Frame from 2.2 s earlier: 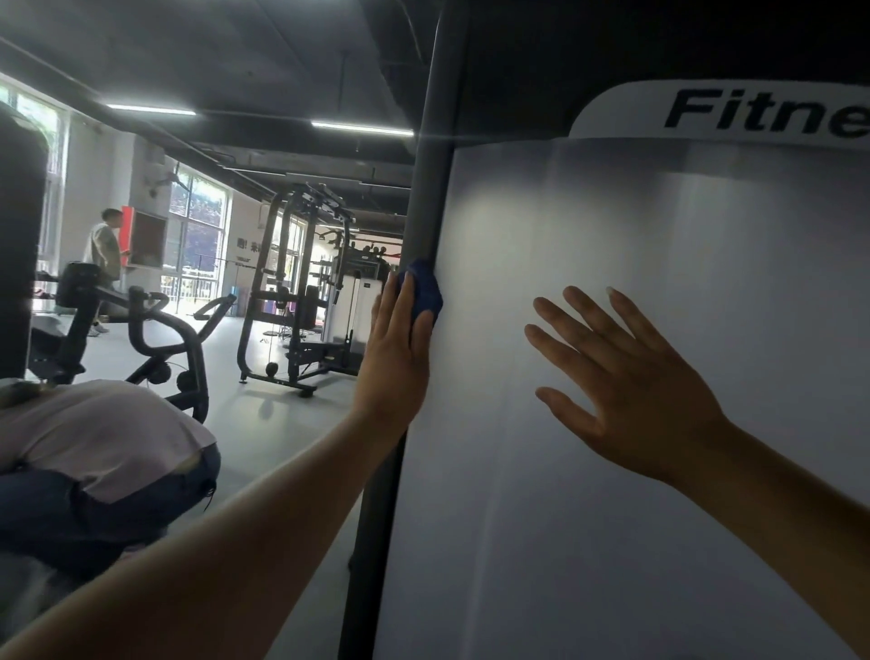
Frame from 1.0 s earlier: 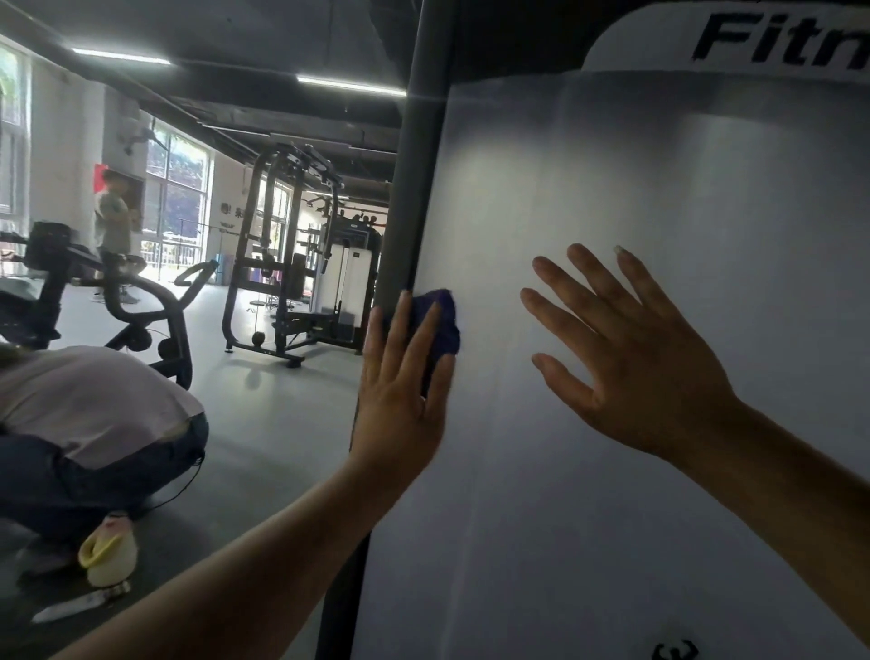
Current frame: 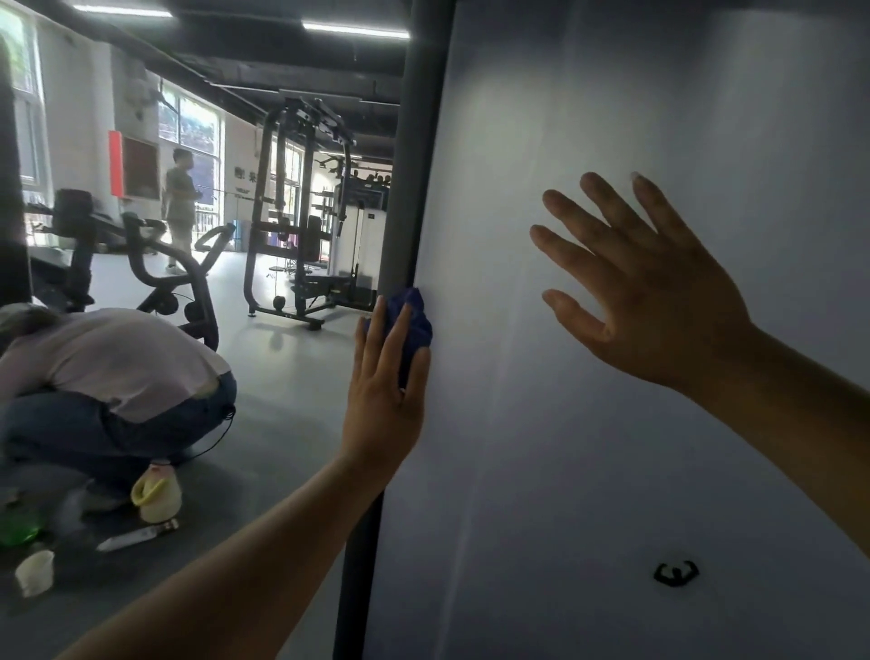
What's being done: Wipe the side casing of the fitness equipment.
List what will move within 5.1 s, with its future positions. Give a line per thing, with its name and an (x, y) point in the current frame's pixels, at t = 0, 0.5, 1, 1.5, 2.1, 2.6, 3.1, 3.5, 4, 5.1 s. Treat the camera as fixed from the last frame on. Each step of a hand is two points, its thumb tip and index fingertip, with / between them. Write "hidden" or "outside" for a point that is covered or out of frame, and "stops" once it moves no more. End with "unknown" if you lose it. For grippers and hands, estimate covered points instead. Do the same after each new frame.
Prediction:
blue cleaning cloth: (409, 324) (428, 346) (410, 349) (442, 366) (410, 358) (487, 409) (414, 396) (431, 424) (384, 419) (532, 423)
left hand: (423, 352)/(402, 305) (446, 376)/(433, 328) (417, 374)/(400, 335) (461, 399)/(449, 348) (430, 382)/(412, 339) (482, 438)/(492, 390) (429, 426)/(420, 382) (447, 456)/(435, 411) (400, 440)/(383, 403) (496, 365)/(500, 303)
right hand: (560, 278)/(557, 215) (562, 280)/(559, 216) (564, 273)/(563, 212) (561, 276)/(558, 210) (566, 289)/(559, 229) (564, 292)/(558, 230) (561, 296)/(555, 233) (564, 302)/(554, 241) (565, 302)/(555, 240) (556, 446)/(511, 416)

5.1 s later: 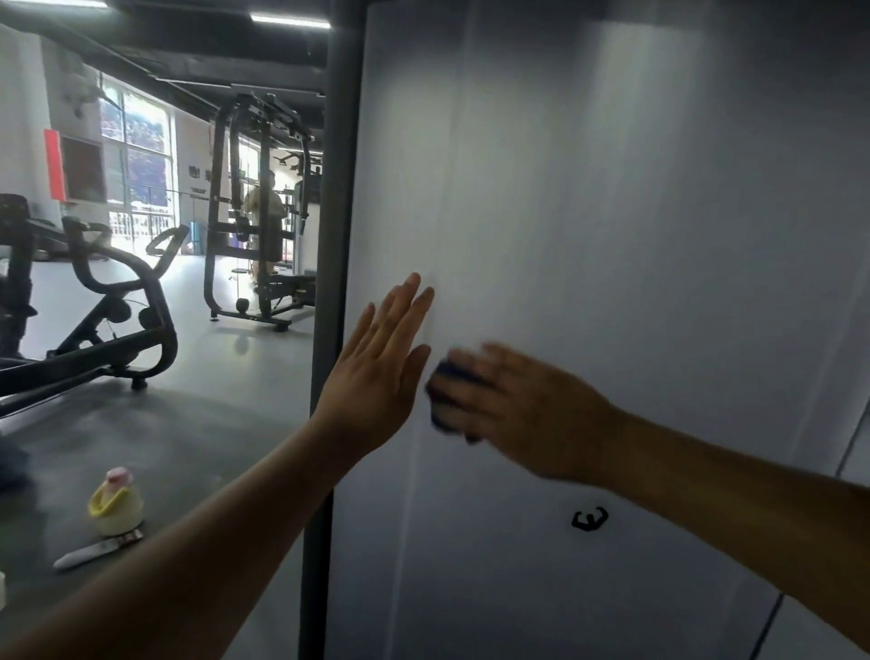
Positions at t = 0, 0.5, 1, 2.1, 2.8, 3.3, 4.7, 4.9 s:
blue cleaning cloth: (455, 397) (498, 303) (559, 361) (623, 344) (665, 372) (661, 390) (775, 357) outside
left hand: (422, 347)/(423, 290) (422, 346)/(422, 290) (478, 313)/(477, 248) (558, 303)/(556, 234) (573, 307)/(589, 244) (606, 313)/(632, 253) (734, 333)/(771, 263) (729, 333)/(762, 265)
right hand: (476, 416)/(437, 392) (513, 328)/(489, 281) (544, 381)/(517, 334) (590, 369)/(572, 321) (630, 389)/(613, 348) (643, 410)/(628, 371) (765, 381)/(785, 329) (869, 324)/outside

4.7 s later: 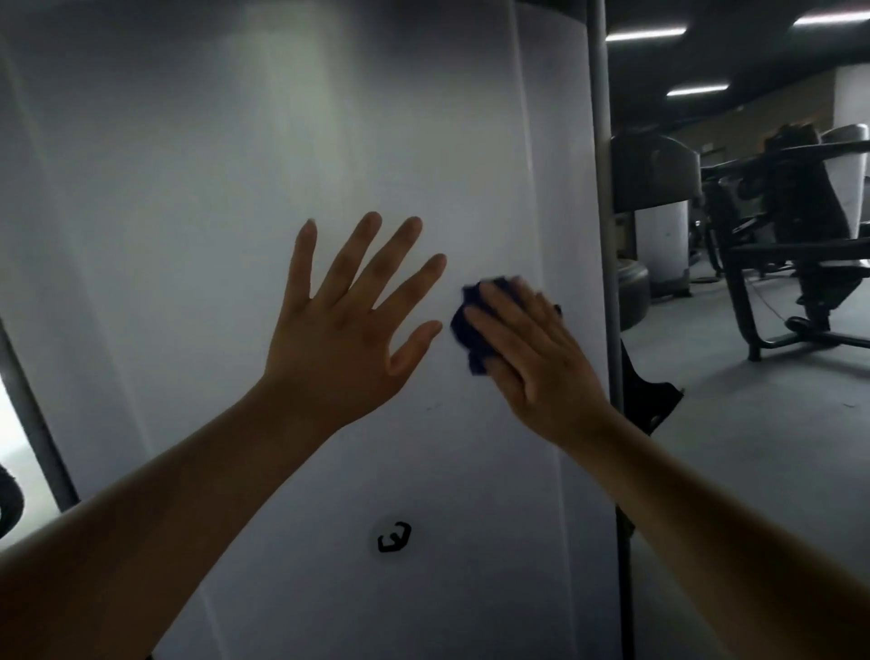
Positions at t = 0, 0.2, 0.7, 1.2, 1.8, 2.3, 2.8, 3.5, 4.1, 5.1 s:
blue cleaning cloth: (487, 321) (557, 250) (557, 249) (600, 285) (580, 319) (519, 364) (577, 373) (584, 406) (528, 432) (373, 521)
left hand: (425, 317)/(425, 242) (427, 317)/(423, 245) (427, 321)/(423, 249) (428, 319)/(424, 246) (424, 318)/(421, 248) (427, 321)/(424, 251) (424, 320)/(422, 258) (438, 391)/(438, 332) (419, 414)/(425, 360) (323, 494)/(321, 433)
right hand: (490, 345)/(482, 294) (548, 266)/(560, 218) (552, 265)/(560, 218) (598, 291)/(611, 262) (574, 323)/(596, 286) (509, 390)/(510, 343) (574, 384)/(587, 348) (579, 418)/(595, 382) (523, 448)/(536, 406) (368, 550)/(358, 505)

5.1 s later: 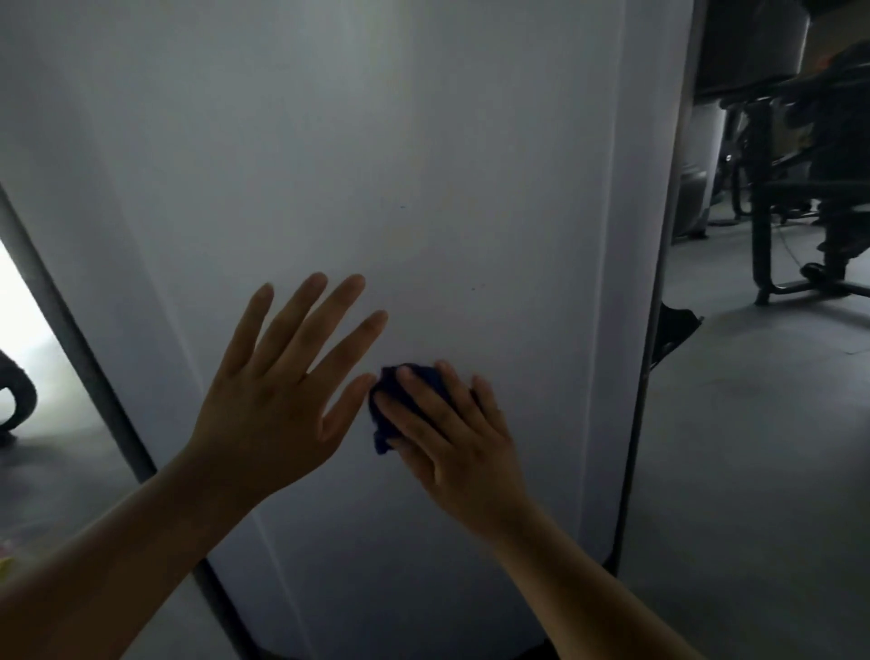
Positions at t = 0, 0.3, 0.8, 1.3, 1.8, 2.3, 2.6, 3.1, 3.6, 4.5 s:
blue cleaning cloth: (406, 403) (388, 385) (373, 343) (292, 468) (263, 413) (172, 416) (219, 412) (162, 433) (113, 454) (184, 501)
left hand: (361, 368)/(360, 303) (335, 371)/(338, 307) (234, 395)/(233, 329) (205, 438)/(182, 372) (293, 434)/(256, 374) (179, 434)/(163, 393) (225, 429)/(228, 404) (204, 438)/(162, 399) (145, 455)/(110, 428) (215, 507)/(182, 473)
right hand: (400, 429)/(392, 385) (384, 413)/(365, 366) (367, 378)/(359, 327) (306, 484)/(244, 477) (267, 414)/(227, 357) (330, 424)/(285, 367) (328, 427)/(288, 371) stops

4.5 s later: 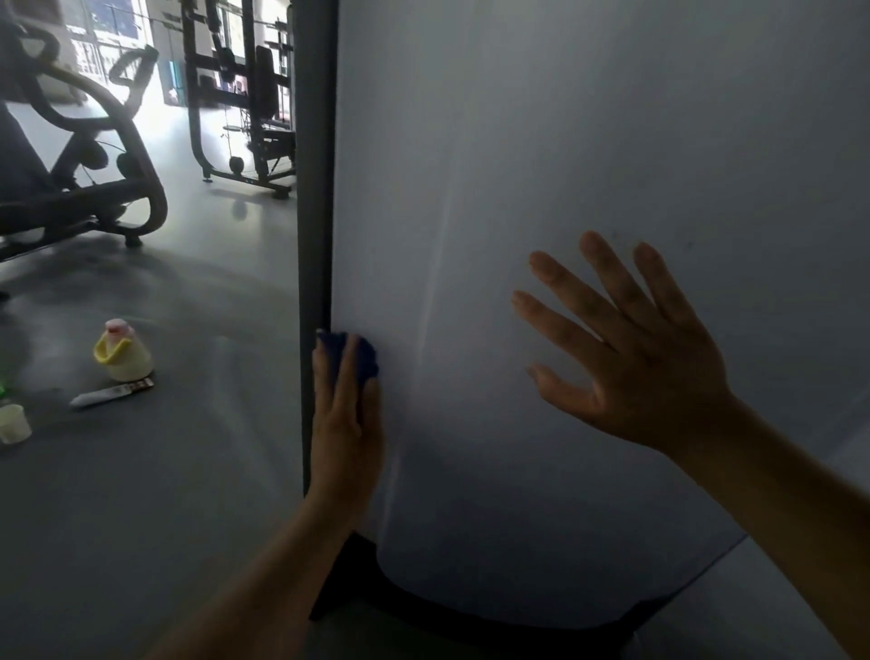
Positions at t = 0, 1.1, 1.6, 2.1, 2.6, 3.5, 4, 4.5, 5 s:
blue cleaning cloth: (349, 361) (323, 378) (347, 404) (361, 369) (433, 392) (545, 415) (589, 444) (611, 452) (759, 437)
left hand: (373, 378)/(356, 334) (342, 393)/(323, 354) (363, 427)/(348, 385) (391, 385)/(361, 340) (457, 437)/(393, 334) (450, 378)/(436, 304) (532, 389)/(561, 323) (592, 404)/(632, 331) (644, 387)/(705, 319)
right hand: (540, 348)/(538, 280) (538, 352)/(538, 281) (539, 352)/(538, 281) (541, 350)/(538, 283) (452, 421)/(427, 377) (529, 431)/(551, 393) (558, 454)/(590, 421) (604, 471)/(635, 436) (743, 435)/(803, 419)

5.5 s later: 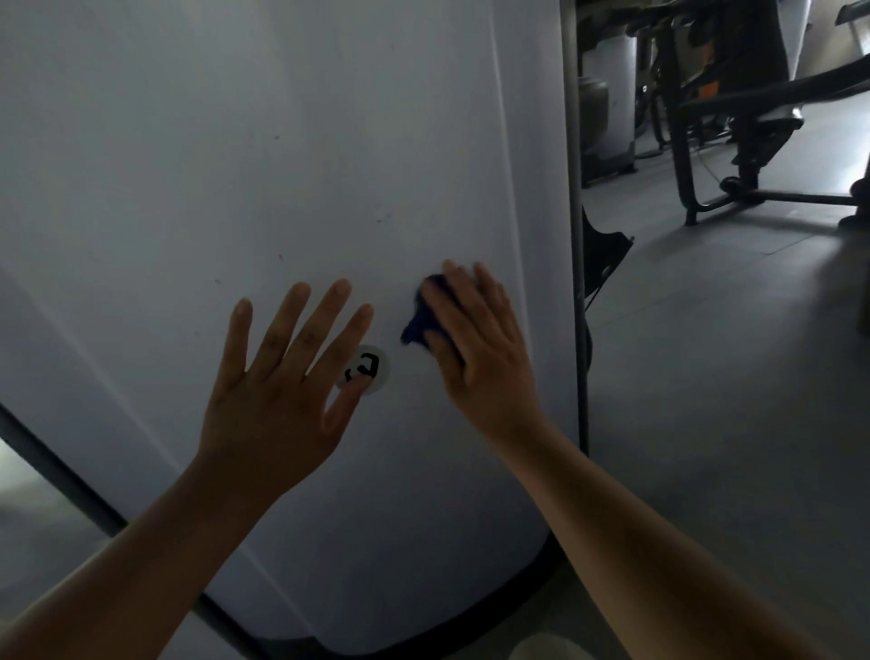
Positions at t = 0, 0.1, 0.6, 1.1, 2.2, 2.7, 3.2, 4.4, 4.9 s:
blue cleaning cloth: (432, 310) (511, 281) (517, 262) (548, 267) (568, 300) (580, 307) (562, 320) (542, 363) (516, 393)
left hand: (353, 370)/(344, 301) (355, 366)/(346, 295) (383, 346)/(372, 270) (381, 348)/(370, 272) (433, 333)/(441, 269) (432, 334)/(440, 271) (431, 335)/(439, 273) (430, 356)/(435, 296) (429, 356)/(436, 296)
right hand: (437, 325)/(442, 279) (509, 283)/(527, 251) (512, 262)/(527, 225) (547, 264)/(561, 238) (567, 291)/(575, 280) (584, 297)/(585, 290) (563, 310)/(574, 296) (538, 365)/(567, 346) (508, 395)/(545, 371)

